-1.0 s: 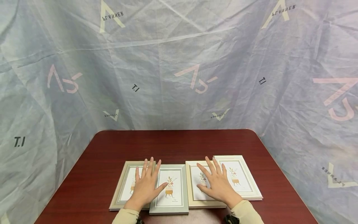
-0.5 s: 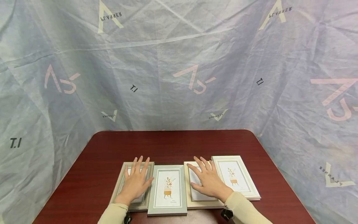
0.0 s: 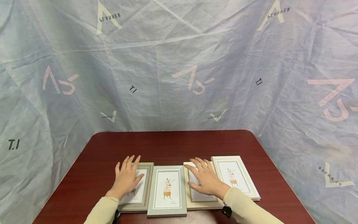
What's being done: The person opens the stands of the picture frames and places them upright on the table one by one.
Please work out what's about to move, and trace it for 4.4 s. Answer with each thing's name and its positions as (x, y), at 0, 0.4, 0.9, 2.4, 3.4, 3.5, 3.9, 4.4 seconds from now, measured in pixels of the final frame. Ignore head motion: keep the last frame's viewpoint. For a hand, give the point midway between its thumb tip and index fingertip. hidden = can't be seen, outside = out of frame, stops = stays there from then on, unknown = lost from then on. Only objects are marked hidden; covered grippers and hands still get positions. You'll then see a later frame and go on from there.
left hand: (141, 166) (137, 163) (134, 165) (131, 169) (129, 163) stops
right hand: (187, 174) (184, 177) (179, 183) (177, 189) (185, 177) (186, 175) (192, 170) (198, 169)

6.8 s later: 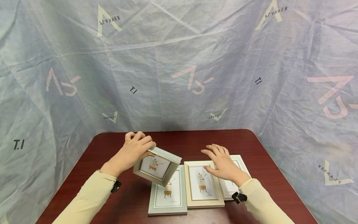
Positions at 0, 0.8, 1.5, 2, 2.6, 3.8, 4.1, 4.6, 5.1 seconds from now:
champagne-silver picture frame: (156, 166) (166, 167) (174, 167) (178, 167) (181, 168) (183, 168) stops
left hand: (154, 153) (158, 155) (165, 159) (166, 158) (169, 158) stops
right hand: (204, 160) (205, 159) (202, 158) (198, 158) (192, 159) (186, 159) stops

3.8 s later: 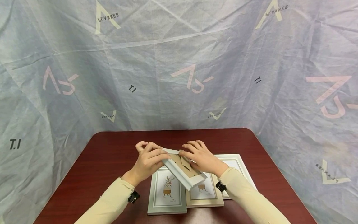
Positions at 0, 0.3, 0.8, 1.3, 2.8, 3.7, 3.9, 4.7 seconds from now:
champagne-silver picture frame: (182, 168) (182, 168) (182, 168) (182, 169) (181, 170) (178, 168) (177, 168) (174, 165)
left hand: (170, 160) (170, 159) (169, 159) (169, 159) (170, 161) (167, 159) (165, 158) (163, 155)
right hand: (185, 158) (185, 158) (186, 158) (187, 157) (189, 154) (196, 151) (198, 150) (205, 151)

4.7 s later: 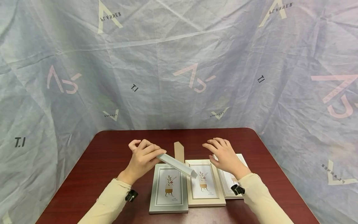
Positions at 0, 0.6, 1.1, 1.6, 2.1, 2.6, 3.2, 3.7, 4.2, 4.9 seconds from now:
champagne-silver picture frame: (176, 164) (175, 165) (174, 167) (172, 168) (171, 167) (170, 167) (169, 167) (162, 165) (154, 159) (144, 156)
left hand: (165, 154) (166, 152) (167, 153) (167, 151) (165, 149) (164, 149) (162, 149) (156, 146) (147, 142) (134, 140)
right hand: (207, 151) (206, 155) (203, 160) (200, 163) (196, 167) (191, 172) (188, 174) (182, 172) (173, 164) (163, 154)

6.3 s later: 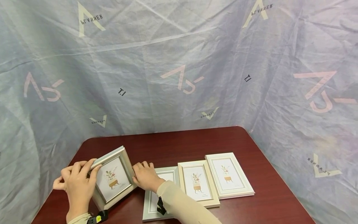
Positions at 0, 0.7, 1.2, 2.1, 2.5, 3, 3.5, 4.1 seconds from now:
champagne-silver picture frame: (111, 178) (108, 184) stops
left hand: (96, 163) (92, 171) (91, 172) (91, 169) (91, 169) (90, 168) (107, 164) (147, 167)
right hand: (134, 174) (132, 179) (132, 180) (132, 180) (132, 181) (134, 181) (151, 174) (171, 170)

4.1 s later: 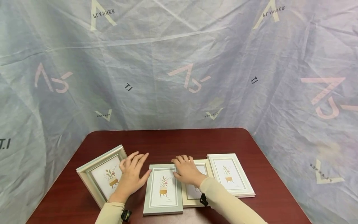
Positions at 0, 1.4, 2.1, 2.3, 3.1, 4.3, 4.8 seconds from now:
pale gray-green picture frame: (163, 189) (163, 189) (163, 189) (163, 188) (161, 183) (163, 173) (164, 169)
left hand: (150, 162) (164, 165) (163, 168) (162, 168) (158, 159) (161, 152) (163, 153)
right hand: (173, 167) (190, 169) (188, 170) (189, 170) (192, 164) (199, 155) (199, 153)

